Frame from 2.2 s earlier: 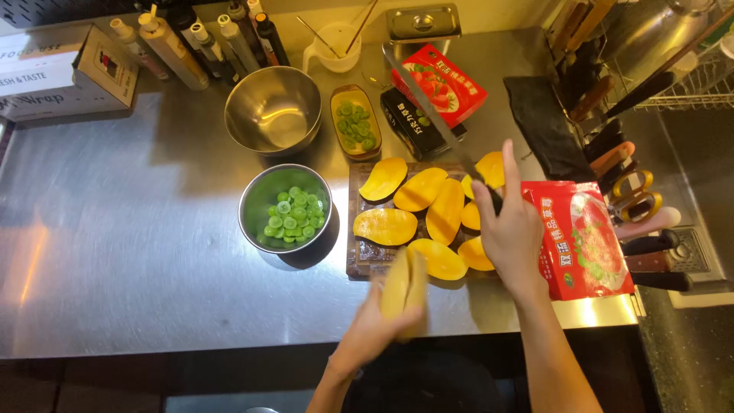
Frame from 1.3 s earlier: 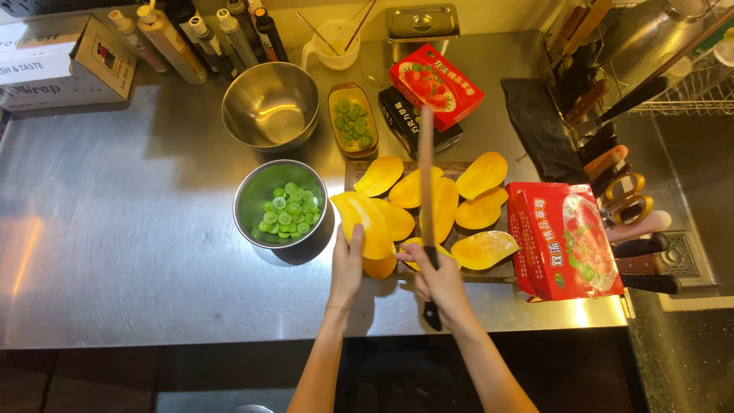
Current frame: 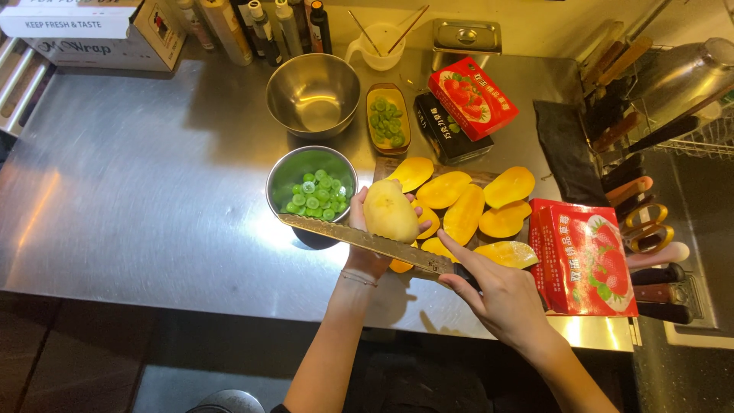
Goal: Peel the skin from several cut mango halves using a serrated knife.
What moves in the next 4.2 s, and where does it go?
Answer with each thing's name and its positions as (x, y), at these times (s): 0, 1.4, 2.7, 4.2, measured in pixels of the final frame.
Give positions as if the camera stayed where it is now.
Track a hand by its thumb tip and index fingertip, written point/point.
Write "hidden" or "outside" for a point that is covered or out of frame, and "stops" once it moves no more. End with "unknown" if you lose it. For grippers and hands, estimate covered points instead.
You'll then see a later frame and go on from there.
serrated knife with black handle: (390, 248) (399, 240) (419, 232) (418, 210)
mango half: (390, 211) (400, 214) (412, 214) (421, 221)
left hand: (363, 188)/(396, 184) (363, 192)/(397, 182) (385, 189)/(408, 170) (385, 196)/(417, 183)
right hand: (443, 280)/(443, 228) (453, 269)/(450, 214) (464, 263)/(465, 216) (459, 250)/(464, 203)

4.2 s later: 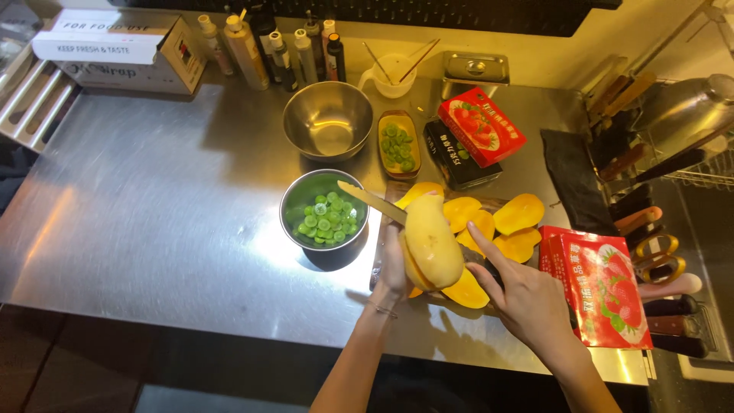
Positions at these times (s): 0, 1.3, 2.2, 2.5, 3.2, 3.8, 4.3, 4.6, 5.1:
serrated knife with black handle: (430, 229) (427, 204) (452, 194) (499, 228) outside outside outside outside outside
mango half: (432, 240) (432, 226) (432, 230) (431, 275) outside outside outside outside outside
left hand: (398, 215)/(429, 203) (380, 232)/(435, 209) (432, 250)/(468, 253) (446, 297)/(443, 287) outside outside outside outside outside
right hand: (471, 269)/(475, 223) (482, 247)/(505, 196) (495, 235)/(515, 186) (523, 259)/(532, 252) outside outside outside outside outside

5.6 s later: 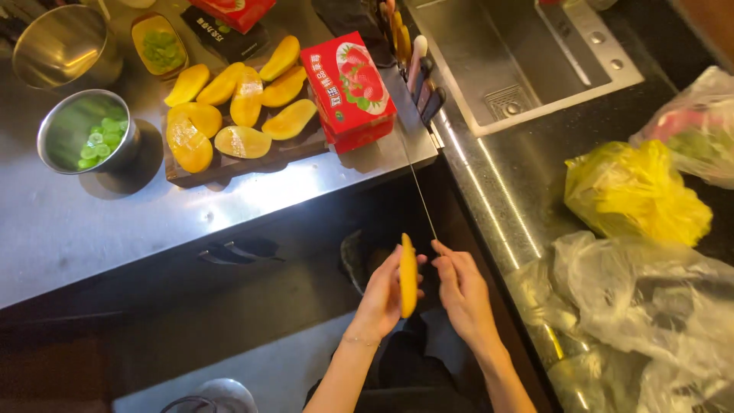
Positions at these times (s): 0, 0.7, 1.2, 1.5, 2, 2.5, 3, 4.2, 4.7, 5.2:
serrated knife with black handle: (429, 218) (354, 258) (345, 253) (347, 255) (350, 248) (353, 234) (360, 221) (340, 250) (341, 246) (343, 252)
mango half: (407, 276) (380, 248) (380, 246) (380, 246) (388, 247) (391, 252) (392, 262) (362, 237) (363, 235) (369, 236)
left hand: (396, 250)/(414, 252) (359, 230)/(381, 237) (366, 223)/(383, 225) (366, 223)/(382, 223) (375, 223)/(388, 218) (379, 229)/(393, 223) (385, 239)/(396, 229) (347, 223)/(360, 222) (349, 224)/(362, 216) (355, 223)/(378, 227)
right hand: (442, 263)/(430, 251) (394, 281)/(388, 253) (386, 279)/(387, 249) (394, 279)/(389, 251) (402, 273)/(395, 246) (402, 261)/(396, 235) (404, 250)/(396, 226) (378, 271)/(373, 248) (383, 270)/(377, 247) (388, 272)/(380, 249)

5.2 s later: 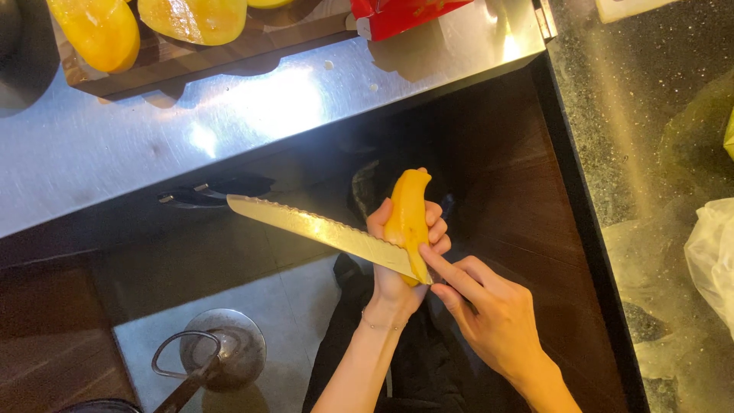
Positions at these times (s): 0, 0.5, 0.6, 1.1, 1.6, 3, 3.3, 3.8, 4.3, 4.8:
serrated knife with black handle: (361, 245) (367, 234) (369, 230) (378, 215) (389, 194) (352, 244) (354, 246) (358, 247) (361, 258) (366, 247)
mango half: (408, 224) (420, 237) (421, 240) (426, 256) (427, 267) (386, 219) (391, 221) (394, 221) (398, 228) (402, 236)
left hand: (386, 199)/(425, 209) (395, 213)/(432, 230) (397, 216)/(436, 228) (405, 234)/(443, 241) (414, 243)/(449, 207) (358, 197)/(373, 180) (361, 202)/(375, 186) (365, 196)/(385, 171) (368, 196)/(401, 172) (375, 199)/(407, 175)
right hand: (434, 287)/(425, 248) (440, 279)/(433, 238) (443, 277)/(437, 237) (449, 262)/(445, 221) (458, 248)/(456, 206) (419, 286)/(413, 245) (422, 286)/(415, 245) (432, 287)/(421, 251) (432, 292)/(422, 248) (437, 283)/(426, 241)

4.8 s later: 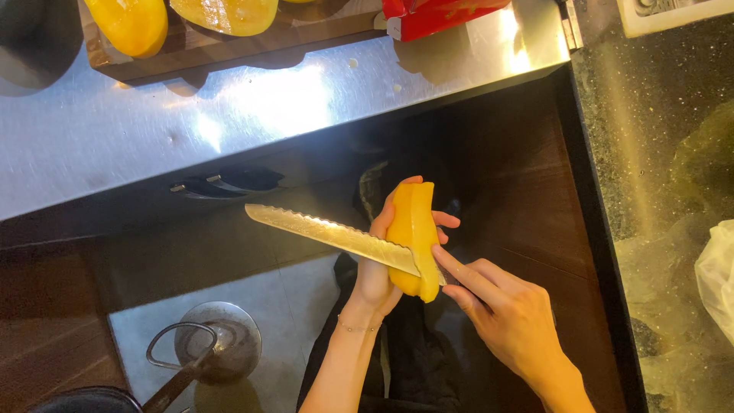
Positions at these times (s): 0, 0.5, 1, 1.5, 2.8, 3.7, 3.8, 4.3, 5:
serrated knife with black handle: (376, 249) (381, 235) (390, 223) (398, 208) (432, 208) (366, 245) (369, 246) (376, 241) (370, 256)
mango half: (413, 240) (417, 243) (423, 257) (424, 271) (378, 257) (399, 223) (400, 223) (402, 232) (400, 237)
left hand: (389, 201)/(422, 180) (389, 210)/(423, 187) (402, 221)/(436, 200) (408, 228)/(447, 213) (365, 228)/(390, 208) (377, 204)/(388, 181) (377, 205)/(388, 182) (382, 207)/(398, 184) (383, 208)/(407, 182)
right hand: (444, 290)/(437, 247) (446, 279)/(440, 236) (452, 267)/(449, 223) (460, 255)/(457, 214) (476, 258)/(466, 249) (427, 294)/(424, 255) (427, 295)/(427, 256) (441, 289)/(436, 251) (439, 299)/(431, 256)

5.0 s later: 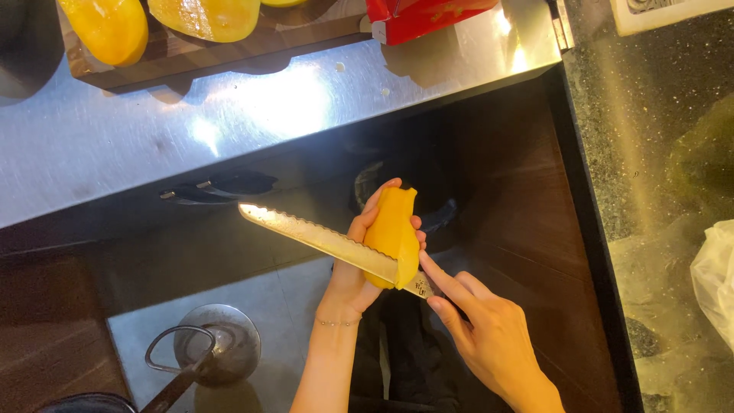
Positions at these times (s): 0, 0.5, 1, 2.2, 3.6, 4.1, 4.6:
serrated knife with black handle: (362, 257) (372, 236) (379, 242) (432, 188) outside outside (209, 17)
mango half: (392, 237) (402, 248) (413, 246) (388, 261) outside outside outside
left hand: (374, 208)/(398, 181) (384, 212)/(412, 189) (395, 214)/(414, 198) (380, 233)/(397, 225) outside outside outside
right hand: (433, 298)/(424, 256) (441, 285)/(433, 242) (444, 289)/(436, 250) (477, 248)/(469, 216) (20, 29)/(66, 46) outside/(17, 74) (178, 87)/(187, 104)

